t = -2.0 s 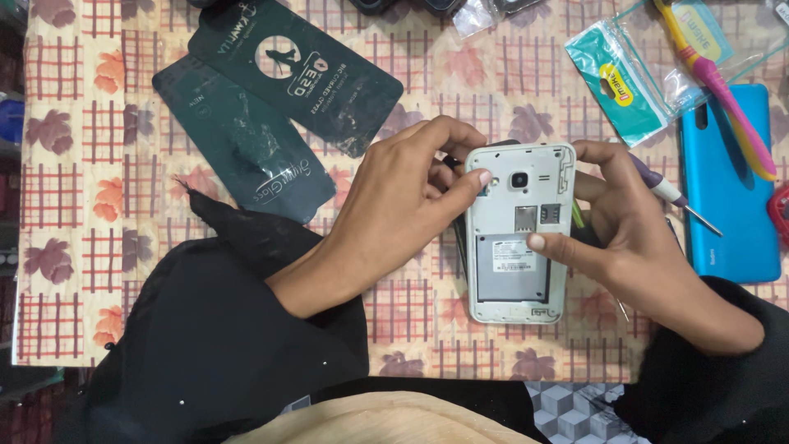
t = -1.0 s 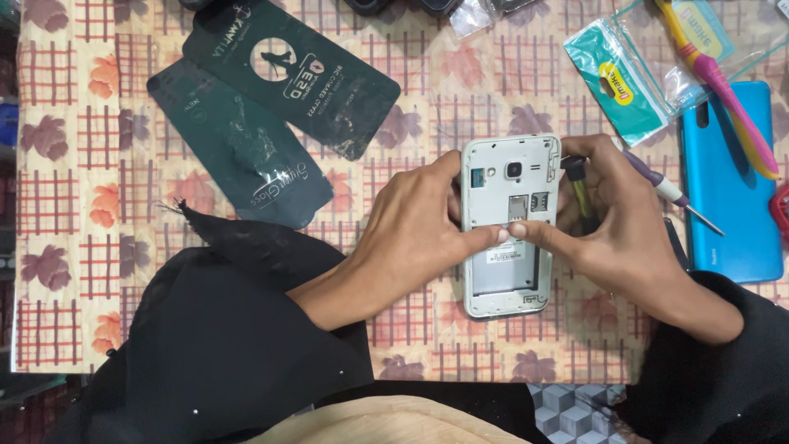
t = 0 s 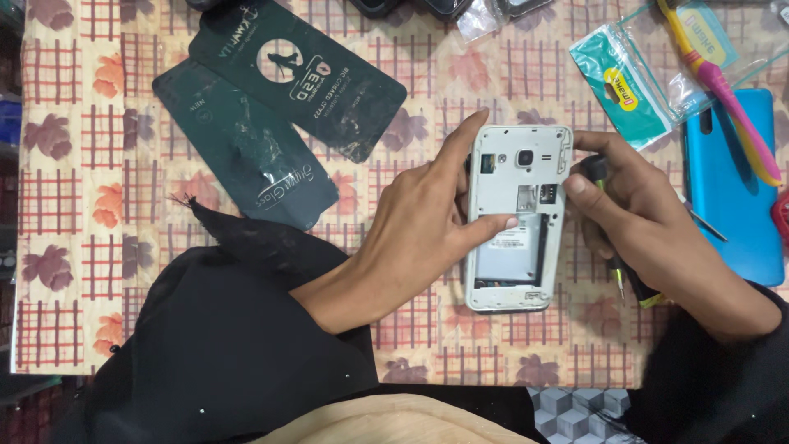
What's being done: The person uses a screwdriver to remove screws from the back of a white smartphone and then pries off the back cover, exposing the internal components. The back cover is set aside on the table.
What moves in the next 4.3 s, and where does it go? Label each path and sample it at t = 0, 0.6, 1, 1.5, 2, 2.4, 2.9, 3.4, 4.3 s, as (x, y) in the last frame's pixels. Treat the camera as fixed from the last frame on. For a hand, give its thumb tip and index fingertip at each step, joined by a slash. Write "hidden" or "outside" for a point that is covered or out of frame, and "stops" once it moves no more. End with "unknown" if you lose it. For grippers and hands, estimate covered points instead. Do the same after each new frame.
white phone back housing: (518, 218) (516, 211) (485, 177) (480, 162) (468, 154) (356, 114) (362, 201) (361, 201) (335, 184)
phone circuit board assembly: (513, 232) (514, 224) (506, 217) (504, 216) (491, 217) stops
black and green screwdriver: (609, 234) (613, 228) (606, 207) (603, 203) (599, 199) (648, 199) (633, 203) hidden hidden
left hand: (504, 223)/(478, 115) (509, 206)/(480, 93) (491, 153)/(466, 43) (485, 141)/(455, 29) (468, 116)/(481, 96) (356, 151)/(350, 124) (388, 234)/(379, 184) (364, 216)/(398, 150) (351, 209)/(420, 155)
right hand: (567, 184)/(560, 155) (555, 192)/(551, 153) (541, 203)/(554, 139) (521, 212)/(536, 174) (542, 201)/(558, 154) (585, 177)/(608, 141) (574, 179)/(597, 147) (562, 197)/(571, 168) (566, 198)/(572, 172)

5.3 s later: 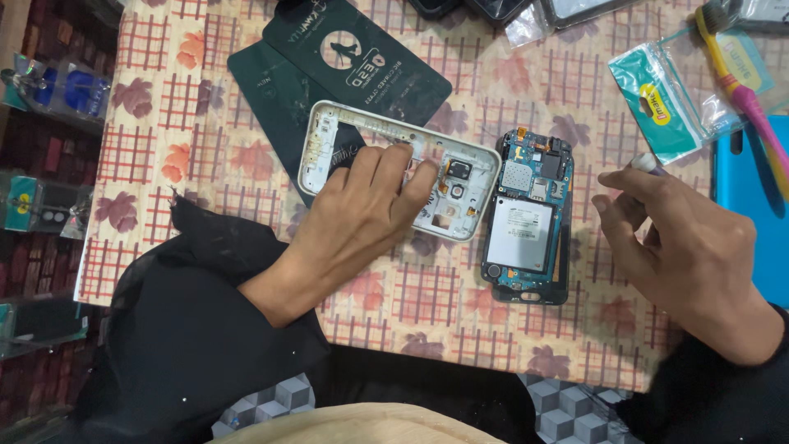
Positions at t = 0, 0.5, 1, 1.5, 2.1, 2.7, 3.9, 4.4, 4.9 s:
white phone back housing: (399, 170) (405, 181) (406, 191) (407, 204) (364, 126) (464, 103) (353, 49) (320, 48) (338, 64)
phone circuit board assembly: (528, 210) (528, 210) (528, 210) (528, 210) (528, 210) (533, 214) (551, 224) (571, 217) (569, 221)
left hand: (401, 190)/(423, 153) (430, 204)/(455, 181) (433, 203)/(464, 196) (433, 203)/(430, 197) (394, 150)/(400, 122) (461, 79)/(499, 85) outside (396, 102)/(372, 87) (507, 193)/(504, 141)
right hand: (602, 205)/(614, 176) (603, 205)/(613, 177) (607, 205)/(617, 180) (608, 206)/(616, 179) (571, 233)/(582, 204) (523, 317)/(523, 262) (561, 328)/(552, 286) (603, 307)/(601, 263) (602, 308)/(594, 277)

